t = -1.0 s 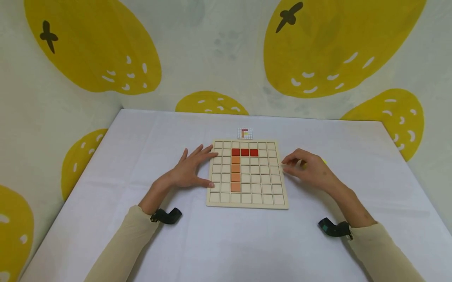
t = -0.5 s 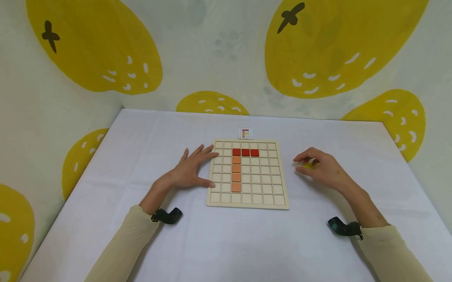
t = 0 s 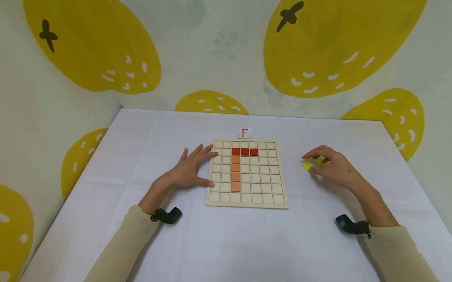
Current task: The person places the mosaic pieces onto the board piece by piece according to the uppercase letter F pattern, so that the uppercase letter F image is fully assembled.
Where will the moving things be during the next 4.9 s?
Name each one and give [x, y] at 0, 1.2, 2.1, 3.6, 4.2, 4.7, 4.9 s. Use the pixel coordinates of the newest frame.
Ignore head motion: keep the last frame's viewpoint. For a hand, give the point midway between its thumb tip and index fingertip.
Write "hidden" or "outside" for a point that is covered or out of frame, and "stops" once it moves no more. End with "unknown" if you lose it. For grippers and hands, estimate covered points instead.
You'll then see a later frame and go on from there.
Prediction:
yellow square mosaic tile: [307, 165] [306, 166] [290, 162] [264, 166] [255, 168] [249, 168] [248, 168]
right hand: [313, 164] [314, 168] [298, 164] [269, 168] [260, 171] [254, 171] [253, 171]

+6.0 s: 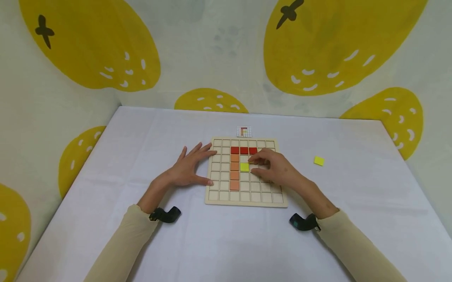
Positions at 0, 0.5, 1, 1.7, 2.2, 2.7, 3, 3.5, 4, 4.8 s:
yellow square mosaic tile: [319, 161] [319, 161] [319, 161] [319, 161] [319, 161] [319, 161] [321, 162] [320, 160] [316, 161] [302, 158]
right hand: [255, 168] [267, 165] [280, 164] [297, 163] [310, 163] [320, 164] [324, 165] [325, 163] [321, 163] [306, 161]

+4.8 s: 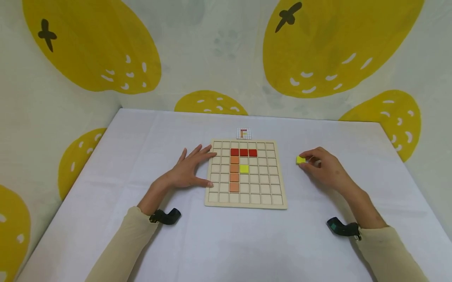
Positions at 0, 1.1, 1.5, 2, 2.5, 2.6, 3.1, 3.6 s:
yellow square mosaic tile: [301, 160] [276, 161] [270, 163] [262, 165] [256, 168] [255, 168] [254, 168] hidden
right hand: [306, 163] [281, 164] [274, 165] [266, 167] [260, 170] stops

